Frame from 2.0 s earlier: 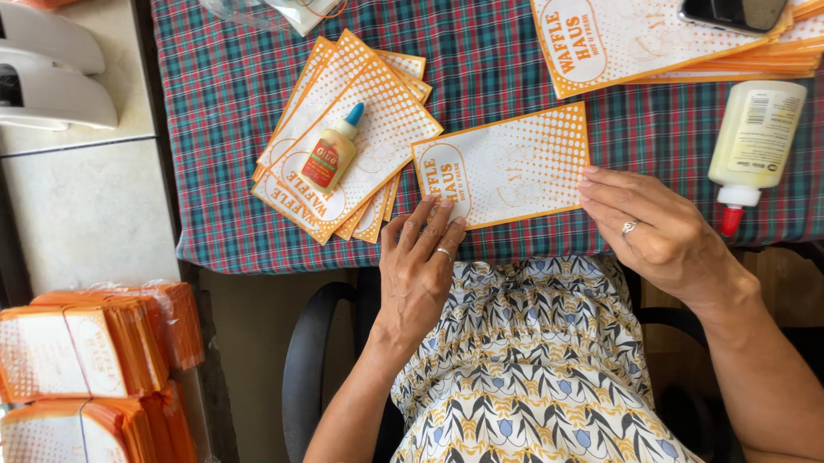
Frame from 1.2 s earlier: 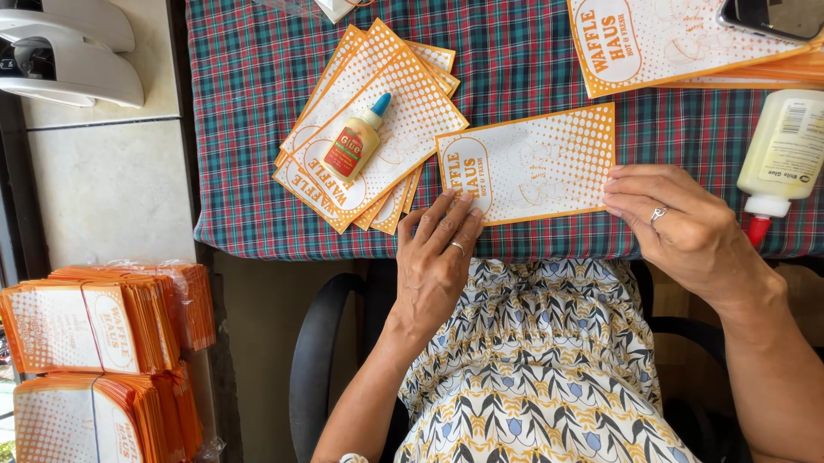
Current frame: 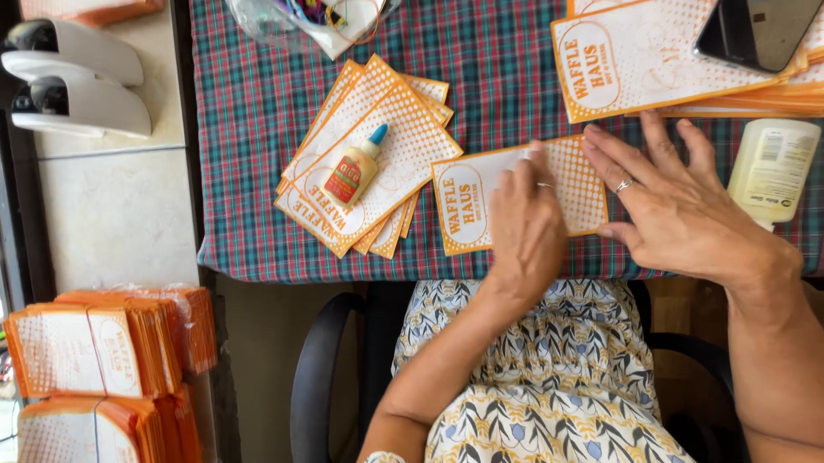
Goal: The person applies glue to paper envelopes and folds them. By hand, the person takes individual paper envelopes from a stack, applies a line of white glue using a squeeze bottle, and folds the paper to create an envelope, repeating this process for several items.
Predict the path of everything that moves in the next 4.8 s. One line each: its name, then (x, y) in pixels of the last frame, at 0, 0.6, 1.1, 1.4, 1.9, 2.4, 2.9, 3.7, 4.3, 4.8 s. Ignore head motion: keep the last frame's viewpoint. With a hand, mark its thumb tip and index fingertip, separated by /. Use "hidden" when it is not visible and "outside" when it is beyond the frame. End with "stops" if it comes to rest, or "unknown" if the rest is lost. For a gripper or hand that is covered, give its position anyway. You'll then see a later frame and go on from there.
orange and white Waffle Haus envelope: (520, 195) (523, 195) (518, 196) (539, 256) (371, 151) stops
orange and white Waffle Haus envelope: (663, 54) (663, 54) (663, 54) (663, 54) (663, 54) (673, 50) (553, 153) (546, 166) (551, 175) (545, 176)
small glue bottle with blue cap: (354, 168) (354, 168) (354, 168) (347, 165) (251, 135) (365, 154) (355, 162) stops
left hand: (539, 193)/(534, 145) (447, 202)/(437, 164) (449, 199)/(444, 177) (366, 180)/(324, 150) (269, 158)/(228, 144) (385, 165)/(353, 139) (489, 179)/(492, 164) (543, 210)/(538, 207) (635, 254)/(616, 241) (590, 186)/(572, 179)
right hand: (611, 234)/(586, 146) (608, 234)/(591, 149) (505, 304)/(510, 212) (564, 275)/(528, 272) (402, 174)/(364, 159) (631, 122)/(624, 69) (530, 199)/(530, 192) (679, 192)/(671, 177) (660, 205)/(616, 165) (769, 198)/outside

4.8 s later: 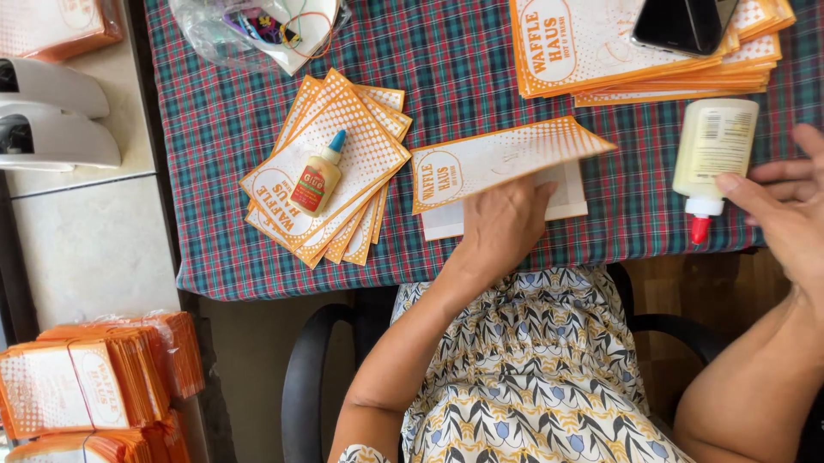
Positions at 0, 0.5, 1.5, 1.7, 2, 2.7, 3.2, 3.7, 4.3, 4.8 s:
large white glue bottle with red nozzle: (712, 158) (750, 120) (668, 143) (675, 179) (682, 190) (493, 227) (730, 145) (713, 147) stops
left hand: (547, 179)/(529, 174) (557, 195)/(537, 127) (555, 198)/(533, 125) (555, 199)/(533, 124) (545, 189)/(535, 126) (532, 148)/(540, 148) (532, 266)/(533, 259) (444, 241)/(458, 225) stops
right hand: (723, 175)/(800, 128) (724, 145)/(757, 93) (646, 157)/(691, 134) (652, 193)/(691, 167) (661, 205)/(706, 186) (493, 243)/(508, 219) (739, 140)/(743, 127) (582, 213)/(578, 211) (569, 218)/(562, 217) (566, 218)/(562, 214)

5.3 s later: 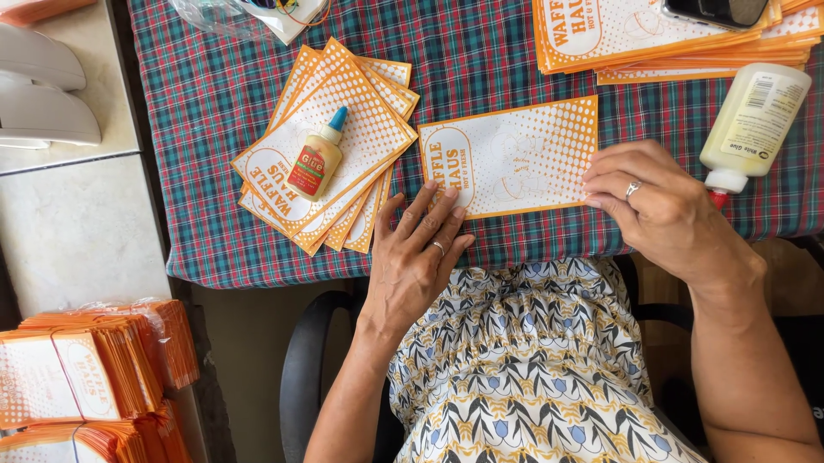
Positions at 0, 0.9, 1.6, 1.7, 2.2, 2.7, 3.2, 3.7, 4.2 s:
orange and white Waffle Haus envelope: (510, 157) (509, 161) (518, 163) (517, 163) (478, 212) (336, 153) stops
orange and white Waffle Haus envelope: (646, 14) (646, 14) (646, 14) (646, 14) (646, 14) (646, 14) outside (528, 144) (530, 144)
small glue bottle with blue cap: (317, 157) (317, 157) (317, 157) (317, 157) (265, 146) (336, 152) (329, 147) (332, 163) (332, 163)
left hand: (472, 235)/(465, 209) (510, 150)/(514, 105) (424, 171)/(420, 156) (379, 160)/(362, 146) (289, 164)/(239, 143) (344, 171)/(313, 146) (381, 157)/(356, 135) (479, 172)/(492, 147) (543, 203)/(544, 171)
right hand: (585, 196)/(586, 187) (592, 202)/(579, 109) (579, 205)/(565, 143) (533, 250)/(525, 159) (526, 230)/(475, 223) (499, 102)/(458, 76) (627, 38)/(621, 33) (490, 207)/(478, 193) (749, 137)/(757, 126)

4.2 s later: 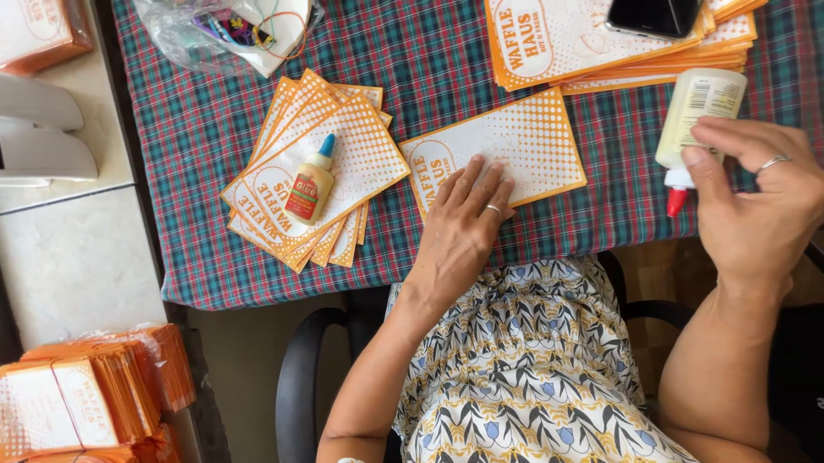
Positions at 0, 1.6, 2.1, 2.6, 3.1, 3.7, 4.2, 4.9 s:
large white glue bottle with red nozzle: (698, 129) (698, 129) (698, 129) (698, 129) (698, 129) (701, 137) (718, 127) (715, 126)
right hand: (695, 139)/(700, 128) (506, 215)/(494, 194) (511, 216)/(499, 198) (509, 217)/(499, 194) (684, 138)/(751, 88) (688, 136)/(729, 86) (704, 124)/(771, 73) (561, 202)/(563, 176)

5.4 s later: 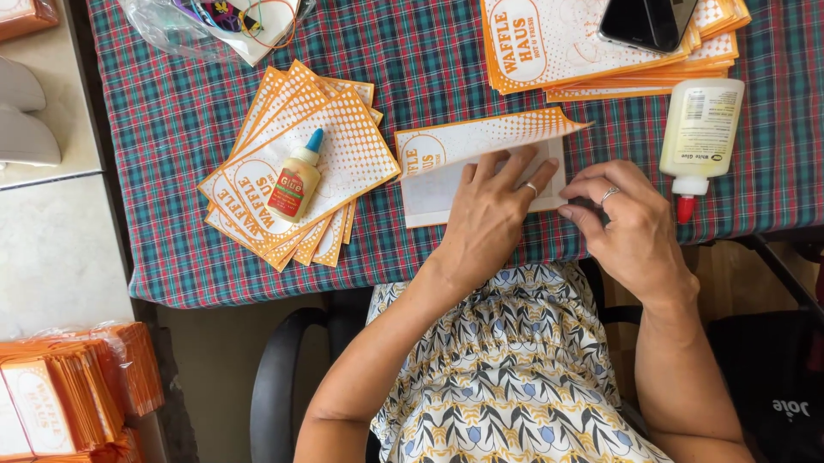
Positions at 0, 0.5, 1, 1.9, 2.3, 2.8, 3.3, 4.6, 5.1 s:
large white glue bottle with red nozzle: (699, 136) (699, 136) (699, 136) (716, 111) (651, 122) (652, 131) (692, 180) (584, 171) (675, 138)
left hand: (522, 194)/(552, 162) (548, 217)/(549, 162) (549, 223)/(552, 160) (542, 206)/(517, 120) (541, 212)/(518, 120) (538, 241)/(518, 132) (533, 209)/(516, 141) (495, 156)/(514, 157) (455, 245)/(456, 248)
right hand: (562, 204)/(567, 195) (578, 189)/(569, 185) (567, 200)/(579, 190) (686, 131)/(727, 105) (622, 134)/(671, 107) (623, 145)/(668, 120) (664, 194)/(708, 168) (578, 187)/(620, 144) (695, 136)/(697, 135)

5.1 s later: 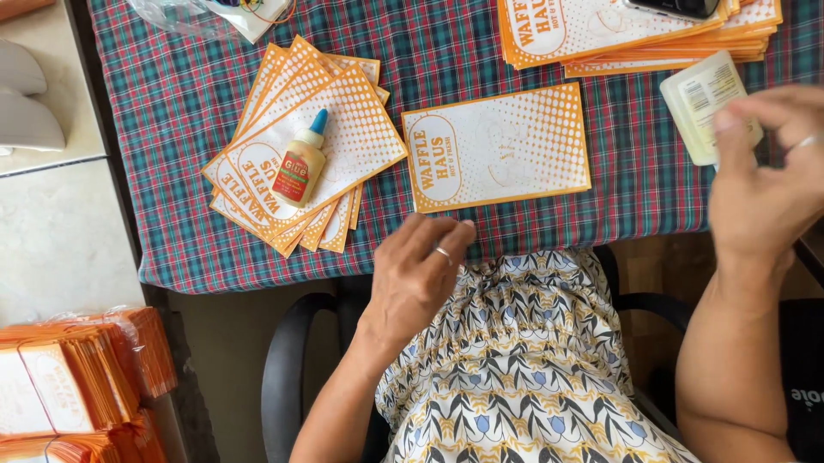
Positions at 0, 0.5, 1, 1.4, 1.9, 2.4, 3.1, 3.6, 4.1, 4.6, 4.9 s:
orange and white Waffle Haus envelope: (497, 148) (498, 143) (498, 144) (499, 143) (500, 144) (500, 144) (498, 147) (496, 147) (508, 135) (489, 213) (368, 160)
left hand: (467, 229)/(468, 232) (447, 205)/(459, 185) (441, 204)/(455, 184) (441, 207)/(455, 189) (442, 206)/(454, 190) (456, 211)/(453, 190) (567, 119)/(565, 117) (411, 127)/(401, 89) (570, 242)/(514, 123) (448, 242)/(456, 203) (412, 215)/(363, 172)
right hand: (732, 110)/(733, 108) (560, 197)/(559, 195) (561, 189)/(561, 193) (561, 189)/(559, 193) (562, 188)/(560, 195) (559, 199)/(566, 156) (580, 195)/(572, 104) (568, 200)/(573, 101) (601, 85)/(598, 57) (617, 52)/(585, 29) (574, 54)/(584, 19)

